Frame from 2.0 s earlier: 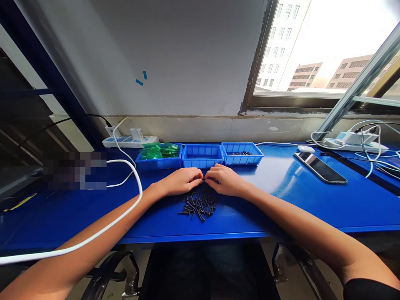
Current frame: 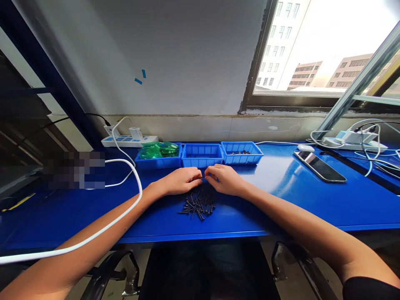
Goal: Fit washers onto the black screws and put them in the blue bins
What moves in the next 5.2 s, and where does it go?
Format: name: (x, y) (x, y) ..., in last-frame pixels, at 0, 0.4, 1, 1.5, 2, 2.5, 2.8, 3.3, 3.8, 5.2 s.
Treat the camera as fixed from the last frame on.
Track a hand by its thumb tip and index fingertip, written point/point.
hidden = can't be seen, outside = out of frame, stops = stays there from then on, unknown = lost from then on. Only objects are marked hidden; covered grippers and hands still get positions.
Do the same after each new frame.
right hand: (208, 178)/(205, 179) (207, 178)/(205, 179) (207, 179)/(205, 180) (206, 179)/(205, 181) (206, 181)/(205, 182) (206, 181)/(205, 182) (206, 181)/(206, 182) (205, 182)/(205, 183) (205, 181)/(205, 183) (215, 163)/(214, 166)

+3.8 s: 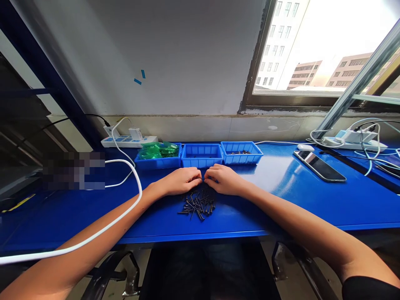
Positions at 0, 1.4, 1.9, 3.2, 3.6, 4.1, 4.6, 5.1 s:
right hand: (205, 181)/(205, 183) (214, 163)/(213, 166) (217, 159)/(216, 162) (212, 165)/(212, 166) (206, 180)/(205, 179) (204, 180)/(204, 179) (206, 180)/(206, 179) (208, 178)/(207, 180)

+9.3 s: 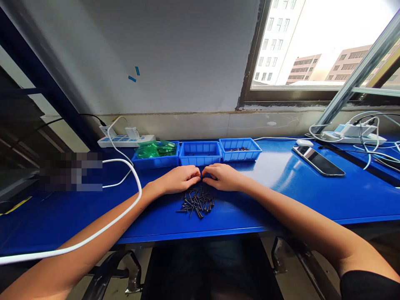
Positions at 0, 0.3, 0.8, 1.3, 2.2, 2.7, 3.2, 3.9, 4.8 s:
left hand: (199, 179)/(195, 183) (199, 179)/(196, 182) (199, 179)/(196, 182) (200, 181)/(200, 180) (197, 181)/(198, 182) (196, 180)/(195, 183) (193, 177)/(196, 177) (187, 174)/(191, 174) (187, 175)/(191, 174)

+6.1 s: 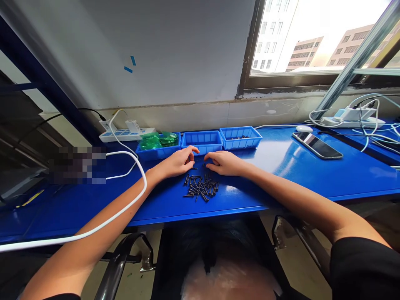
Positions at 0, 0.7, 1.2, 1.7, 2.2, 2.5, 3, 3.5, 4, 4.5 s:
black screw: hidden (204, 162) (204, 162) (204, 160) (206, 158) stops
left hand: (194, 163)/(199, 155) (200, 163)/(204, 153) (201, 167)/(205, 156) (201, 162)/(200, 161) (204, 162)/(202, 161) (206, 158)/(204, 160) stops
right hand: (207, 167)/(203, 163) (207, 163)/(205, 164) (208, 162)/(206, 164) (208, 160)/(205, 162) (208, 158)/(205, 158) (210, 155)/(207, 153) (210, 158)/(206, 158) stops

